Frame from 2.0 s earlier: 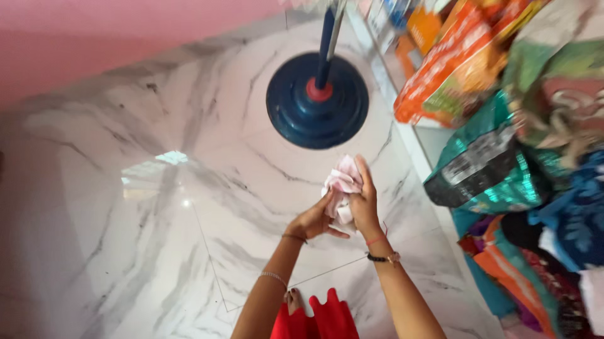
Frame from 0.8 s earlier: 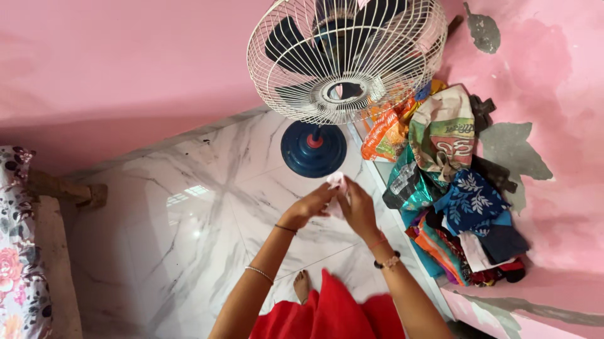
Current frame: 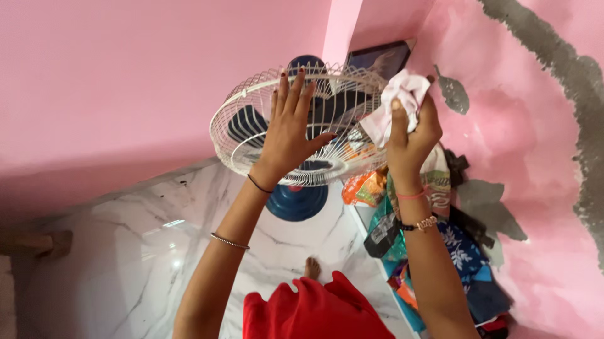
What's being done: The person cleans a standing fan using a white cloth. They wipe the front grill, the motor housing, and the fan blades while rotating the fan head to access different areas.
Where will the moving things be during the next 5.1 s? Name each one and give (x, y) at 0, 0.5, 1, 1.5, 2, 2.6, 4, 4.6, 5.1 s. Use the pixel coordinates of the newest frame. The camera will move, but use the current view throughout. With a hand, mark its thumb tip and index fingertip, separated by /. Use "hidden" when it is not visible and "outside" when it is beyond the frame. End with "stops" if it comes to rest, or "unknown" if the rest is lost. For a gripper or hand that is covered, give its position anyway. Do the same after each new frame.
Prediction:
white cloth: (396, 104) (352, 71) (341, 75) (348, 66) (334, 70) (347, 76) (306, 83) (303, 68) (311, 81)
blue standing fan with white grill: (304, 127) (309, 125) (312, 117) stops
left hand: (335, 134)/(311, 79) (344, 108)/(323, 68) (349, 112)/(325, 71) (350, 110)/(316, 66) (350, 108)/(316, 72) (346, 111)/(315, 73) (304, 113)/(281, 79) stops
right hand: (399, 103)/(411, 85) (347, 73)/(348, 39) (338, 71)/(337, 65) (347, 92)/(336, 72) (338, 77)/(330, 75) (345, 84)/(328, 70) (304, 79)/(291, 74) (297, 88)/(283, 79) (309, 81)/(298, 80)

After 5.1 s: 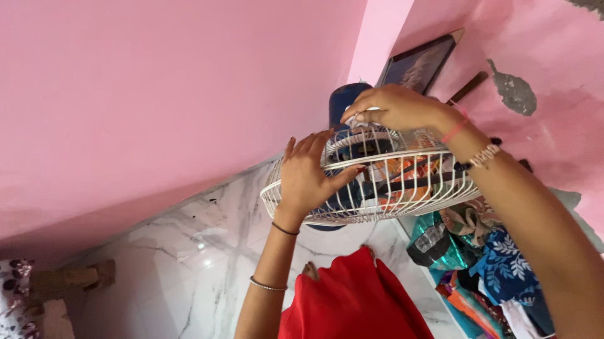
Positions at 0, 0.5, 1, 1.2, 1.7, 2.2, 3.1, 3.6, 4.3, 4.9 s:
white cloth: (360, 119) (462, 108) (402, 116) (414, 112) (469, 136) (440, 112) (456, 125) (414, 122) (401, 125) (464, 141)
blue standing fan with white grill: (368, 171) (365, 159) (385, 161) (383, 161) (385, 160) (373, 155) (383, 154) (386, 156) (378, 158) (379, 162)
left hand: (358, 169)/(331, 132) (441, 167)/(404, 96) (452, 170)/(409, 116) (450, 166)/(407, 121) (443, 163)/(407, 115) (472, 173)/(431, 119) (474, 164)/(433, 120) (477, 161)/(434, 128) (478, 171)/(440, 123) (481, 165)/(438, 127)
right hand: (358, 120)/(343, 118) (470, 120)/(444, 103) (402, 119)/(388, 114) (416, 117)/(404, 110) (478, 141)/(467, 133) (444, 120)/(432, 114) (461, 137)/(450, 131) (417, 125)/(405, 126) (408, 129)/(395, 119) (471, 156)/(463, 140)

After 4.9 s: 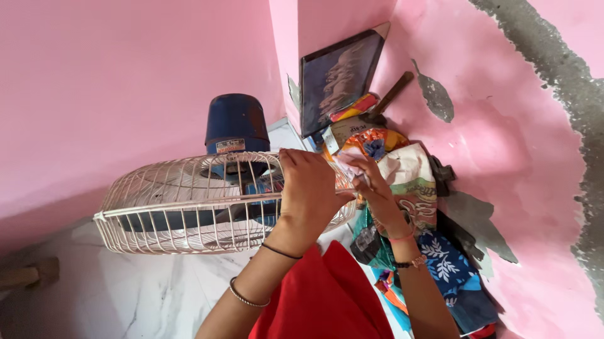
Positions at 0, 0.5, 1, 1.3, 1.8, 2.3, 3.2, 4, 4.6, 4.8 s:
white cloth: (347, 165) (315, 147) (362, 167) (316, 142) (322, 152) (299, 170) (294, 156) (228, 143) (201, 148) (196, 147)
blue standing fan with white grill: (230, 196) (229, 198) (219, 199) (212, 206) (210, 209) (205, 209) (197, 214) (184, 209) (186, 217) (187, 215)
left hand: (349, 197)/(304, 155) (350, 198)/(306, 157) (353, 202)/(314, 151) (299, 217)/(253, 157) (299, 212)/(251, 170) (294, 211)/(259, 152) (273, 208)/(232, 147) (184, 199)/(153, 157) (196, 210)/(159, 159) (178, 217)/(130, 164)
right hand: (353, 182)/(346, 164) (316, 151)/(308, 144) (368, 181)/(360, 171) (328, 158)/(314, 149) (328, 170)/(317, 158) (313, 179)/(294, 167) (304, 168)/(284, 160) (226, 145)/(212, 140) (205, 154)/(195, 145) (200, 146)/(189, 138)

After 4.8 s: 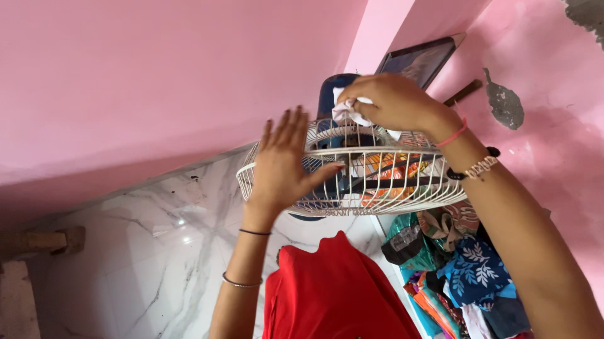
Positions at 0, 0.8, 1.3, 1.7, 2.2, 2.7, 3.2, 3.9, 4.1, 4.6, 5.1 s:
white cloth: (348, 109) (325, 109) (308, 98) (334, 119) (338, 109) (266, 128) (292, 123) (267, 140) (288, 123) (259, 155) (275, 137)
blue standing fan with white grill: (353, 164) (354, 168) (356, 166) (372, 173) (364, 169) (350, 159) (341, 152) (342, 153) (345, 153) (337, 158) (331, 164)
left hand: (340, 167)/(301, 113) (328, 172)/(292, 121) (331, 130)/(315, 77) (336, 143)/(348, 112) (342, 117)/(350, 101) (262, 136)/(275, 115) (291, 126)/(296, 115) (268, 154)/(269, 134) (287, 127)/(290, 114) (257, 160)/(261, 145) (277, 140)/(278, 130)
right hand: (356, 108)/(341, 101) (331, 104)/(321, 98) (315, 104)/(308, 103) (351, 133)/(355, 128) (349, 141)/(347, 127) (330, 135)/(334, 120) (294, 134)/(311, 140) (299, 138)/(313, 143) (300, 139)/(315, 145) (292, 140)/(298, 118) (258, 171)/(273, 161)

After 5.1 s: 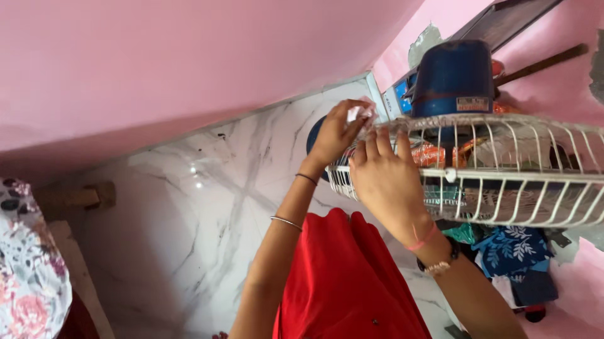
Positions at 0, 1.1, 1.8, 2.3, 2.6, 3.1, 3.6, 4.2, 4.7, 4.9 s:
white cloth: (361, 114) (376, 121) (415, 117) (424, 83) (516, 110) (510, 91) (581, 115) outside outside (595, 146)
blue standing fan with white grill: (461, 165) (478, 169) (507, 155) (521, 153) (529, 165) (538, 179) (536, 183) (588, 201) (531, 183) (540, 181)
left hand: (363, 119)/(365, 105) (377, 124)/(381, 111) (409, 129)/(425, 109) (434, 79)/(443, 68) (509, 120)/(530, 100) (512, 87)/(526, 77) (565, 120)/(591, 106) outside (591, 211)/(592, 136) (597, 213)/(586, 145)
right hand: (355, 160)/(371, 148) (362, 168)/(382, 154) (491, 150)/(521, 126) (486, 142)/(524, 119) (573, 142)/(593, 118) outside/(603, 147) outside outside outside (590, 140)/(583, 117)

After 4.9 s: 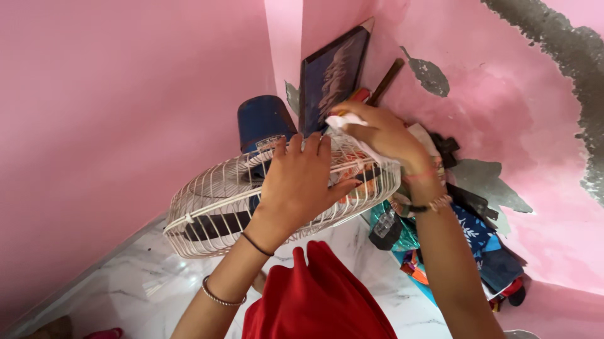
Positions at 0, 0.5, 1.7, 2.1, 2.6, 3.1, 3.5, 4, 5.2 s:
white cloth: (354, 130) (368, 134) (370, 141) (337, 138) (395, 143) (319, 148) (367, 155) (345, 105) hidden
blue standing fan with white grill: (281, 188) (280, 189) (291, 186) (299, 184) (303, 186) (298, 187) (292, 191) (299, 184) (275, 205)
left hand: (353, 186)/(321, 141) (357, 177)/(319, 134) (393, 176)/(354, 135) (395, 172)/(355, 131) (394, 177)/(355, 136) (394, 176)/(354, 138) (396, 172)/(356, 140) (359, 200)/(308, 128) (333, 201)/(272, 125)
right hand: (345, 129)/(336, 114) (367, 149)/(359, 124) (372, 142)/(363, 129) (332, 136)/(321, 133) (397, 152)/(389, 134) (323, 148)/(308, 149) (375, 157)/(364, 151) (357, 115)/(342, 91) (297, 153)/(277, 143)

